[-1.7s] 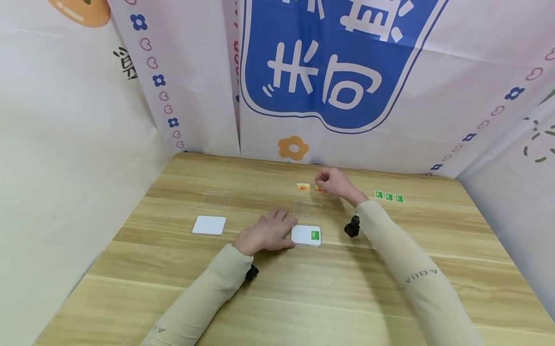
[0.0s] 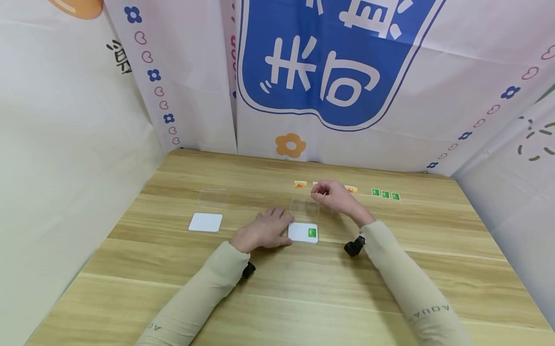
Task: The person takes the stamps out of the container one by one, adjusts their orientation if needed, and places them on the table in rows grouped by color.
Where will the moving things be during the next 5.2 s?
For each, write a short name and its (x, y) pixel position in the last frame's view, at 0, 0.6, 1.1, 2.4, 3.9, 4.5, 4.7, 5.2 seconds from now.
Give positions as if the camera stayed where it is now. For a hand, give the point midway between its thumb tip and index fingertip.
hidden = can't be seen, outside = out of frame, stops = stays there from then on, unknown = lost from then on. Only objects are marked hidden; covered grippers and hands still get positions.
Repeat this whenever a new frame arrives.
right hand: (304, 195) (305, 203) (304, 212) (305, 229) (307, 230) (310, 229) stops

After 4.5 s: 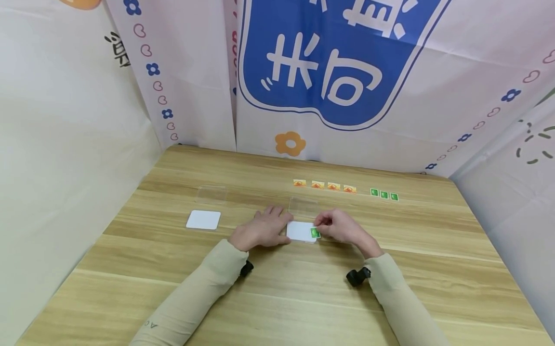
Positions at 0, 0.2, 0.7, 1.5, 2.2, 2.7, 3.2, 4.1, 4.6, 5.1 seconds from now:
green postage stamp: (316, 233) (316, 232) (316, 229) (322, 221) (330, 217) (337, 214) (342, 211) (351, 206) (356, 205) (362, 203)
right hand: (309, 228) (310, 227) (311, 225) (317, 218) (325, 213) (332, 209) (336, 206) (347, 202) (352, 202) (359, 200)

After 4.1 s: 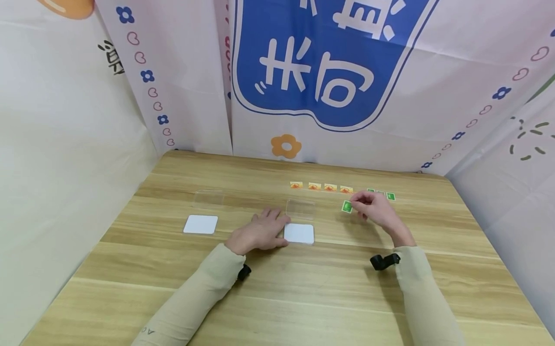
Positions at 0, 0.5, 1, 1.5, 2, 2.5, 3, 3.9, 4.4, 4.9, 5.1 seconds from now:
green postage stamp: (347, 207) (352, 206) (358, 203) (366, 202) (374, 201) (380, 202) (388, 203) (394, 200) (398, 200) stops
right hand: (343, 203) (348, 202) (354, 200) (363, 199) (372, 199) (377, 200) (385, 201) (391, 197) (393, 195) stops

